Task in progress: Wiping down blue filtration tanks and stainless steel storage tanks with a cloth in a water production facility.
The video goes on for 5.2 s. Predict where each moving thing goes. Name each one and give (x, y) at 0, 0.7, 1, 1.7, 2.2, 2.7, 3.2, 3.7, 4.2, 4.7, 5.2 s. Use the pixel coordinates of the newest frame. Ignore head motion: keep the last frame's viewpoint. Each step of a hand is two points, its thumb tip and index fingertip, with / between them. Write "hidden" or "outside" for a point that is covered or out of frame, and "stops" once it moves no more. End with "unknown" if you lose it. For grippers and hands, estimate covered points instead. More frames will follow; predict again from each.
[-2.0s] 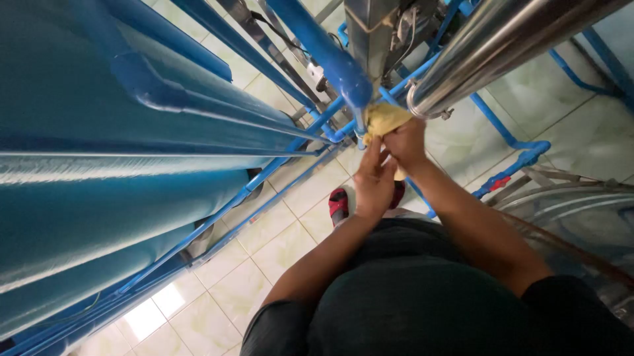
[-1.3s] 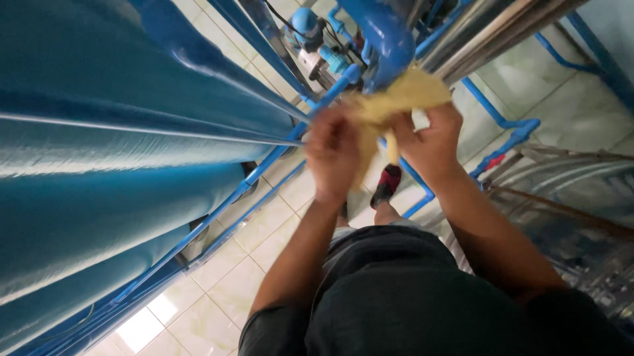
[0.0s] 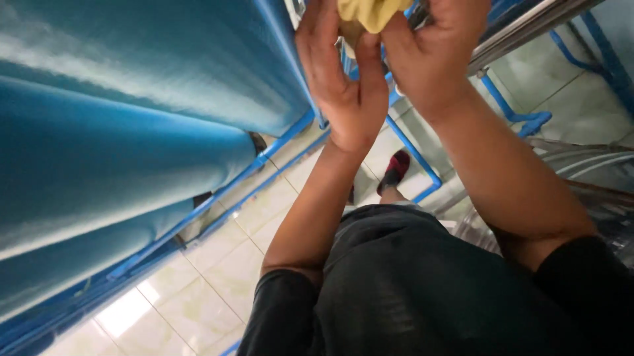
yellow cleaning cloth: (369, 14) (429, 79) (434, 72) (441, 86) (464, 76) (454, 82) (445, 124) (437, 97) (439, 106) (416, 118) (429, 61)
left hand: (364, 34)/outside (400, 96)/(404, 76) (413, 89)/(419, 58) (430, 122)/(431, 104) (447, 121)/(446, 101) (441, 127)/(443, 104) (441, 143)/(441, 128) (440, 122)/(440, 102) (440, 132)/(433, 114) (410, 132)/(407, 120) (417, 71)/(424, 51)

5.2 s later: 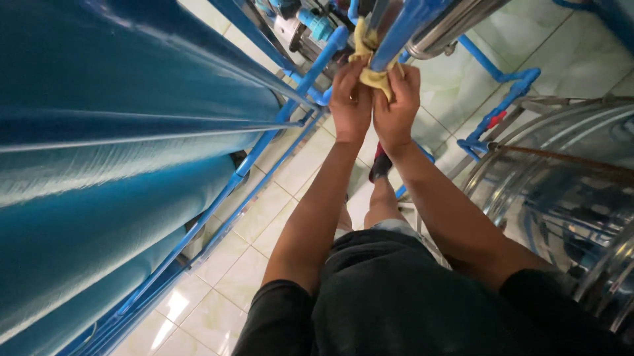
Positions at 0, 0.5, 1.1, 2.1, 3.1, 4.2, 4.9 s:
yellow cleaning cloth: (372, 69) (407, 50) (394, 47) (374, 58) (370, 59) (232, 112) (284, 77)
left hand: (363, 81)/(364, 59) (386, 61)/(379, 23) (379, 63)/(381, 32) (367, 81)/(371, 51) (369, 79)/(369, 47) (235, 164)/(139, 154) (290, 141)/(262, 125)
right hand: (380, 83)/(384, 61) (425, 64)/(428, 31) (401, 69)/(410, 35) (388, 79)/(394, 53) (380, 76)/(388, 51) (283, 114)/(267, 72) (298, 104)/(287, 85)

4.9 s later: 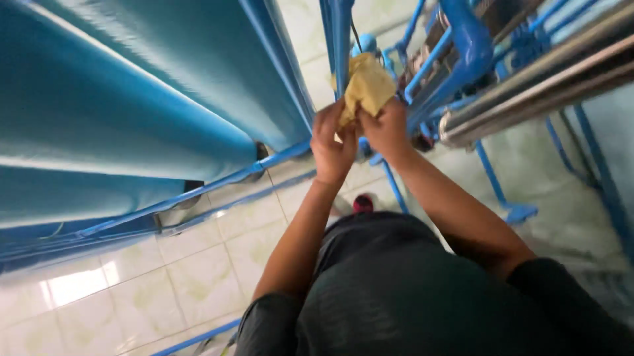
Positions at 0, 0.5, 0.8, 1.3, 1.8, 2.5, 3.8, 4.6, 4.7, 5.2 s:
yellow cleaning cloth: (366, 87) (353, 58) (343, 125) outside (347, 90) (354, 73) hidden (303, 110) (306, 120) hidden
left hand: (347, 127)/(340, 104) (339, 89)/(319, 64) (343, 133)/(336, 118) (349, 68)/(347, 33) (342, 107)/(328, 86) (347, 97)/(332, 74) outside (300, 119)/(288, 101) (302, 130)/(289, 111) outside
right hand: (361, 112)/(362, 96) (351, 80)/(348, 66) (348, 122)/(346, 115) (355, 34)/outside (340, 101)/(341, 89) (348, 90)/(351, 74) outside (310, 113)/(303, 98) (312, 120)/(305, 107) outside

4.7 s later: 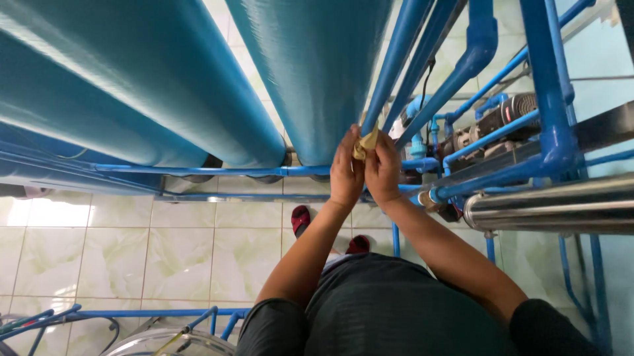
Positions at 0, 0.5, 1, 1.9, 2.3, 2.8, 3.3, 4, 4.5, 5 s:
yellow cleaning cloth: (366, 143) hidden hidden (357, 165) (374, 139) outside outside (386, 121) (344, 146) (387, 106)
left hand: (358, 150)/(355, 129) outside unknown
right hand: (371, 145)/(370, 132) (448, 33)/(447, 3) unknown

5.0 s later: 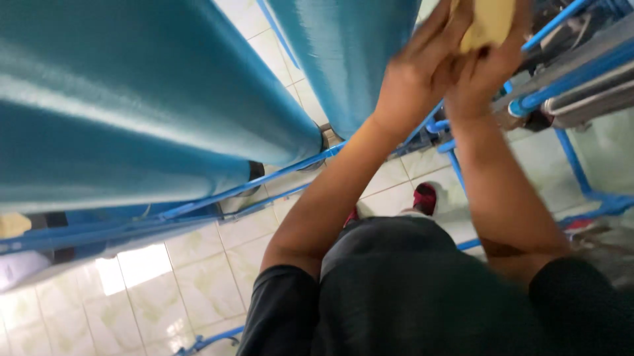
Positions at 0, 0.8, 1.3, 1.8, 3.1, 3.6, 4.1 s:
yellow cleaning cloth: (485, 22) outside outside hidden hidden hidden hidden
left hand: (458, 47)/(464, 15) outside outside unknown
right hand: (472, 31)/outside outside outside unknown

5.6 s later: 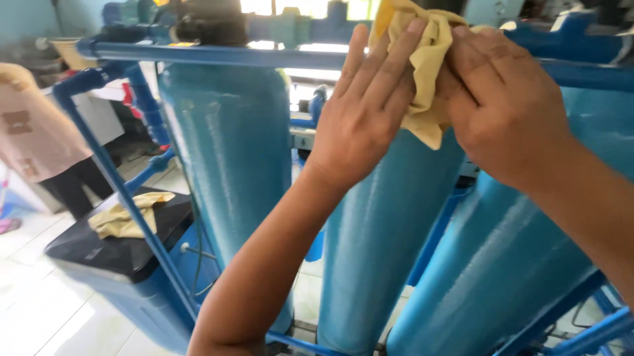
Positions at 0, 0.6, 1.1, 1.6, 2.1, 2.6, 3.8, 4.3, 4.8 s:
yellow cleaning cloth: (424, 64) (175, 61) (183, 81) (428, 134) (422, 197) (218, 161) (134, 252) (86, 156) (137, 260)
left hand: (397, 91)/(404, 74) (162, 63)/(157, 42) (170, 81)/(164, 62) (428, 190)/(423, 168) (410, 228)/(418, 212) (210, 183)/(211, 164) (122, 260)/(124, 242) (101, 183)/(76, 158) (140, 266)/(138, 256)
right hand: (436, 86)/(433, 56) (200, 74)/(177, 42) (203, 86)/(186, 60) (444, 166)/(437, 147) (424, 216)/(415, 190) (233, 168)/(223, 145) (149, 251)/(150, 248) (82, 176)/(90, 163) (149, 259)/(145, 252)

